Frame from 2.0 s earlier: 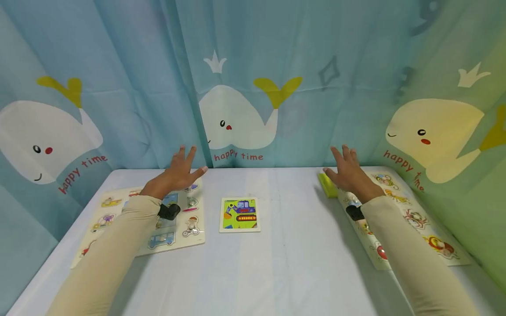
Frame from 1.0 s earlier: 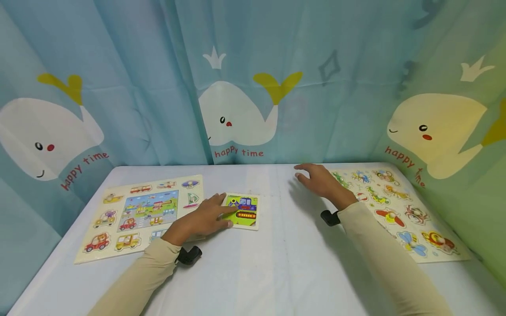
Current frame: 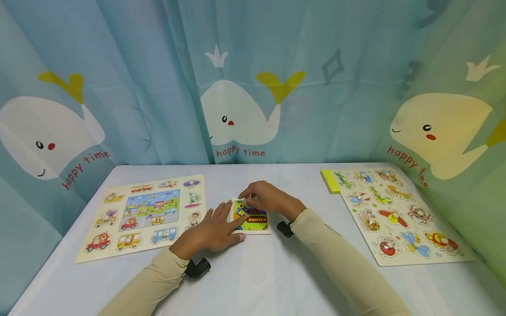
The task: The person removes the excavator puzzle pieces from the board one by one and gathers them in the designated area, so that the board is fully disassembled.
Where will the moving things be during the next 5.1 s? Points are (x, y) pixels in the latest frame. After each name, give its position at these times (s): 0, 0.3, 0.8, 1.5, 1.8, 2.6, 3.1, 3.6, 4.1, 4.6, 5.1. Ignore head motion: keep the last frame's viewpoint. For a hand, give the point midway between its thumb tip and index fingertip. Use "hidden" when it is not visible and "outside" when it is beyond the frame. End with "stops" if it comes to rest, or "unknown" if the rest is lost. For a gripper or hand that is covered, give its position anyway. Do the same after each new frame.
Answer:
green jigsaw piece with excavator arm: (240, 206) (240, 206) (239, 207) (240, 206) (240, 207) (239, 208) (243, 207) (243, 206) (242, 205) (242, 202) (248, 196)
right hand: (251, 201) (249, 202) (247, 203) (250, 205) (247, 207) (244, 207) (256, 203) (253, 206) (250, 203) (248, 201) (254, 190)

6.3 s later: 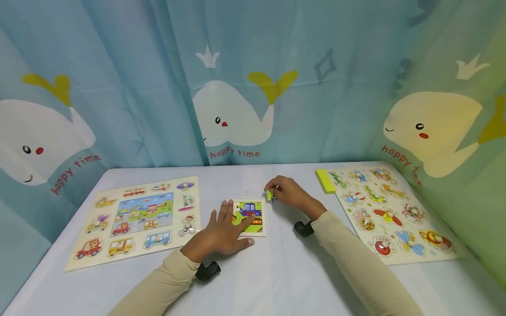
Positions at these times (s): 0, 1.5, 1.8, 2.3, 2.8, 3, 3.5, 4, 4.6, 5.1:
right hand: (278, 191) (281, 195) (280, 194) (275, 186) (257, 197) (253, 202) (250, 206) (249, 206) (249, 208) (253, 202)

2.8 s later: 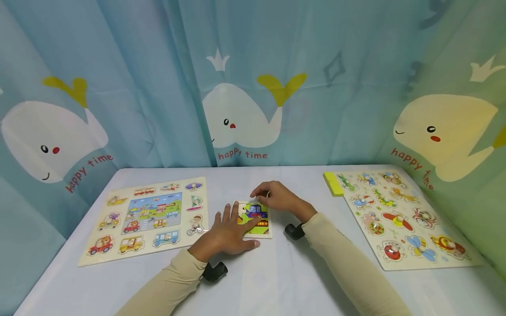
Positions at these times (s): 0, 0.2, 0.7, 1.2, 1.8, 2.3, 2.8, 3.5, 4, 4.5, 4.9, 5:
green and purple jigsaw piece with cab window: (253, 208) (251, 209) (249, 212) (249, 211) (248, 210) (251, 207) (263, 200) (288, 200) (293, 204) stops
right hand: (264, 198) (260, 203) (257, 207) (256, 207) (256, 209) (260, 204) (275, 195) (296, 195) (303, 199) stops

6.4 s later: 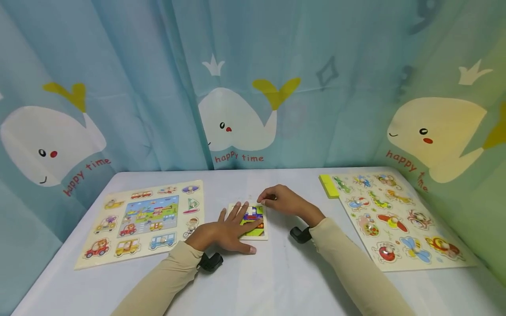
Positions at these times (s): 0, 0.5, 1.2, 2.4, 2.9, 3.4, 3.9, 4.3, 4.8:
green and blue corner jigsaw piece: (259, 210) (259, 210) (259, 210) (256, 208) (263, 203) (286, 199) (303, 201) (308, 204) (310, 204)
right hand: (271, 203) (268, 205) (265, 209) (264, 205) (272, 199) (295, 195) (312, 195) (316, 198) (317, 196)

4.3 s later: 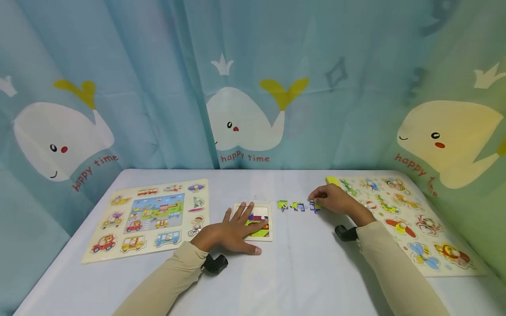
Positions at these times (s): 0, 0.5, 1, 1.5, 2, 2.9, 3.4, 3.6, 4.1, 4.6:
left hand: (273, 236) (273, 236) (272, 236) (261, 242) unknown
right hand: (322, 200) (323, 198) (308, 193) (285, 196) (270, 202) (249, 209) (247, 210) (247, 212) (248, 212) (249, 209)

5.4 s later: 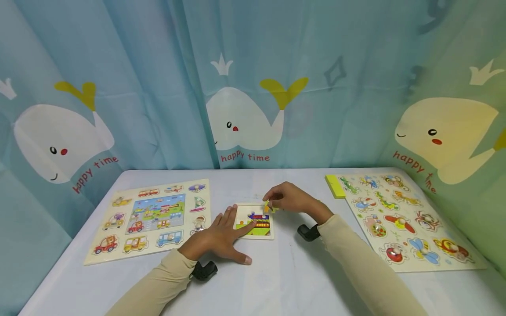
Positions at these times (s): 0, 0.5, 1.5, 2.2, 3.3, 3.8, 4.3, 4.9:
green jigsaw piece with orange bucket: (270, 209) (280, 213) (285, 217) stops
purple and red jigsaw piece: (254, 218) (254, 218) (254, 218) (254, 218) (254, 216) (253, 215) (251, 215) (263, 201)
right hand: (276, 203) (288, 208) (294, 209) (281, 204) (263, 209) (261, 209) (259, 214) (271, 200)

